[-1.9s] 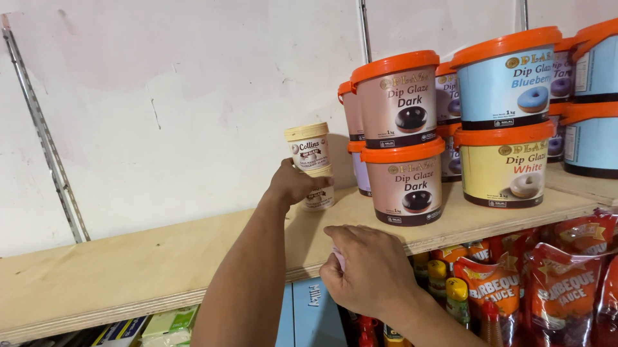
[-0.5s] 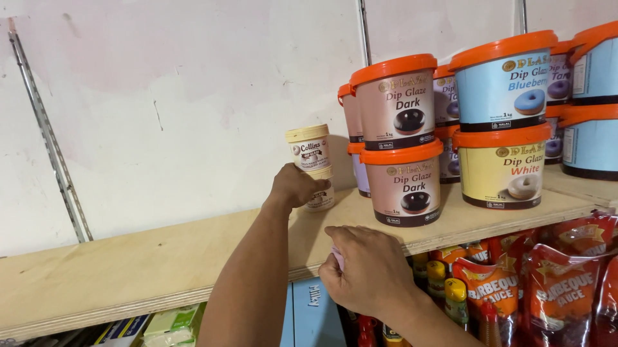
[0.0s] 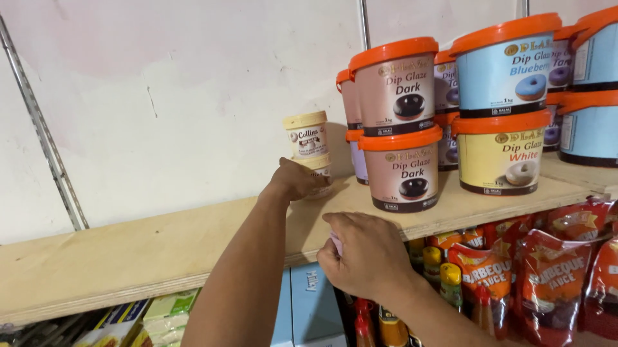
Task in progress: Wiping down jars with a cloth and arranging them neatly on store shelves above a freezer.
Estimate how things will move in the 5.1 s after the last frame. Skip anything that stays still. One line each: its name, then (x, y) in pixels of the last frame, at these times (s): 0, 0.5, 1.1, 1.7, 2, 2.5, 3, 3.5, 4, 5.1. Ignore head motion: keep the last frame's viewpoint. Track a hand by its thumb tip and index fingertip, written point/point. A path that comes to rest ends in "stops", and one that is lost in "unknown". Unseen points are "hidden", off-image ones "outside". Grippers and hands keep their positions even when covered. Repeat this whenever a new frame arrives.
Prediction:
pink cloth: (336, 244) (345, 241) outside outside outside outside outside outside outside outside
left hand: (330, 182)/(305, 170) (330, 231)/(325, 226) outside outside outside outside outside outside outside outside
right hand: (332, 246)/(332, 224) (334, 237)/(329, 227) outside outside outside outside outside outside outside outside

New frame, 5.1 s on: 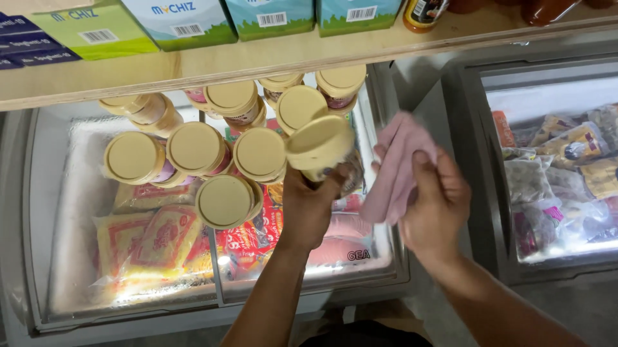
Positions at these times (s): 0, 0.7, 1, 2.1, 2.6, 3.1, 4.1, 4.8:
pink cloth: (396, 166) (345, 143) (390, 177) outside hidden hidden hidden hidden
cream Collins tub: (323, 150) (351, 187) (352, 185) hidden hidden hidden hidden hidden
left hand: (338, 168)/(316, 141) (360, 217)/(312, 137) (369, 218)/(313, 142) unknown
right hand: (421, 155)/(410, 131) (361, 160)/(347, 144) (419, 174)/(399, 177) unknown

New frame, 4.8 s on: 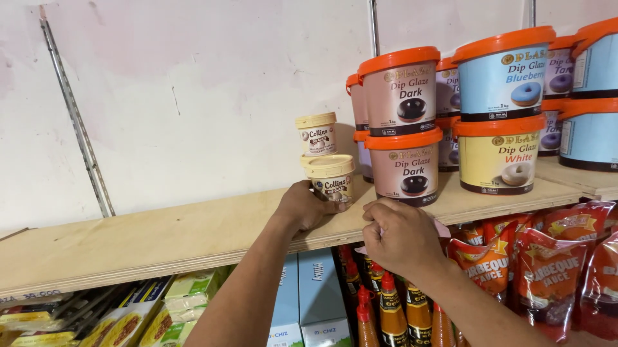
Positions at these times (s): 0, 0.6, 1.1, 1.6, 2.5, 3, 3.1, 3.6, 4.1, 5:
pink cloth: (439, 228) (441, 229) (442, 230) (441, 231) (441, 231) (441, 232) (440, 231) (441, 230) (442, 232) (382, 267)
left hand: (345, 210)/(331, 193) (345, 211)/(331, 202) (346, 212)/(333, 201) (347, 213)/(333, 205) (345, 214)/(333, 203) (344, 214)/(332, 205) (344, 214)/(332, 204) (344, 212)/(332, 204) (344, 213)/(328, 207) (305, 253)/(308, 243)
right hand: (374, 223)/(369, 217) (375, 223)/(370, 219) (376, 223)/(370, 219) (376, 224)/(370, 220) (375, 224)/(369, 219) (375, 225)/(369, 219) (374, 224)/(369, 220) (374, 224)/(368, 218) (376, 224)/(370, 219) (398, 240)/(390, 226)

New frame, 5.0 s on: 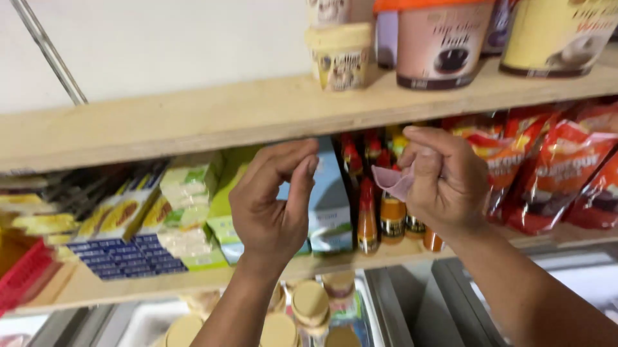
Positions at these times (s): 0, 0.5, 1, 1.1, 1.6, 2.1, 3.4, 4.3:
pink cloth: (398, 180) (392, 323) outside outside outside hidden (355, 338) outside
cream Collins tub: (342, 338) (342, 338) outside outside outside outside outside outside
left hand: (312, 161)/(315, 151) outside outside outside outside outside outside/(306, 335) outside/(297, 339)
right hand: (420, 150)/(414, 134) (331, 332)/(334, 318) outside/(339, 342) outside outside outside outside (360, 341)/(352, 331)

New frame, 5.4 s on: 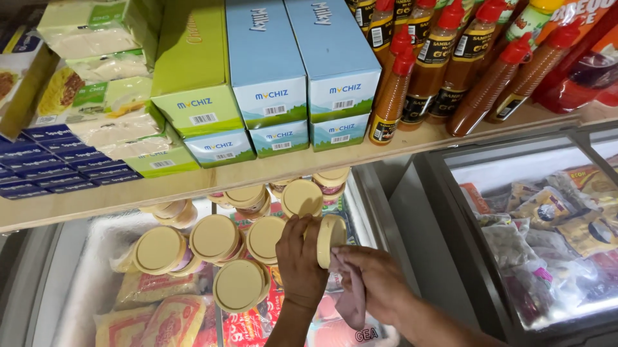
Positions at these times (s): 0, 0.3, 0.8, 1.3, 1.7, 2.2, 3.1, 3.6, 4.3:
pink cloth: (351, 292) (362, 204) (371, 220) (380, 224) (471, 196) outside outside outside outside
cream Collins tub: (326, 242) (342, 248) (335, 239) (352, 242) (414, 203) hidden hidden outside outside
left hand: (330, 242)/(315, 221) (356, 251)/(324, 225) (360, 253)/(329, 223) (373, 243)/(361, 222) (428, 217)/(399, 179) outside unknown
right hand: (345, 254)/(336, 254) (371, 193)/(365, 180) (392, 216)/(377, 200) (380, 227)/(371, 215) (441, 185)/(445, 179) outside outside outside outside

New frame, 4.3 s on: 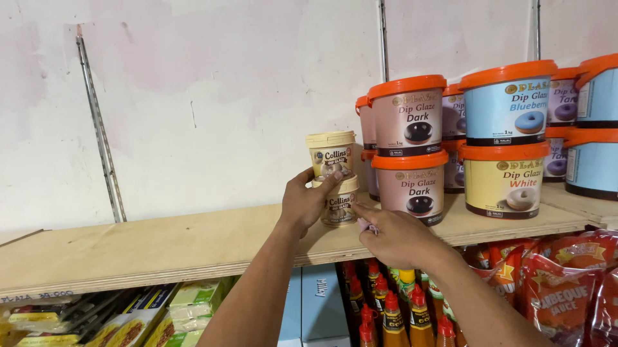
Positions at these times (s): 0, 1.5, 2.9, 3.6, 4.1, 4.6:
pink cloth: (369, 227) (365, 225) (364, 222) (371, 212) outside outside
cream Collins tub: (339, 203) (337, 196) (335, 195) (341, 181) (341, 181) hidden
cream Collins tub: (331, 155) (333, 154) (331, 153) (328, 138) hidden hidden
left hand: (340, 173)/(328, 171) (350, 205)/(332, 188) (351, 221)/(335, 211) (314, 225)/(290, 212) outside outside
right hand: (366, 234)/(356, 204) (365, 235)/(357, 209) (364, 231)/(353, 206) (365, 213)/(362, 194) outside outside

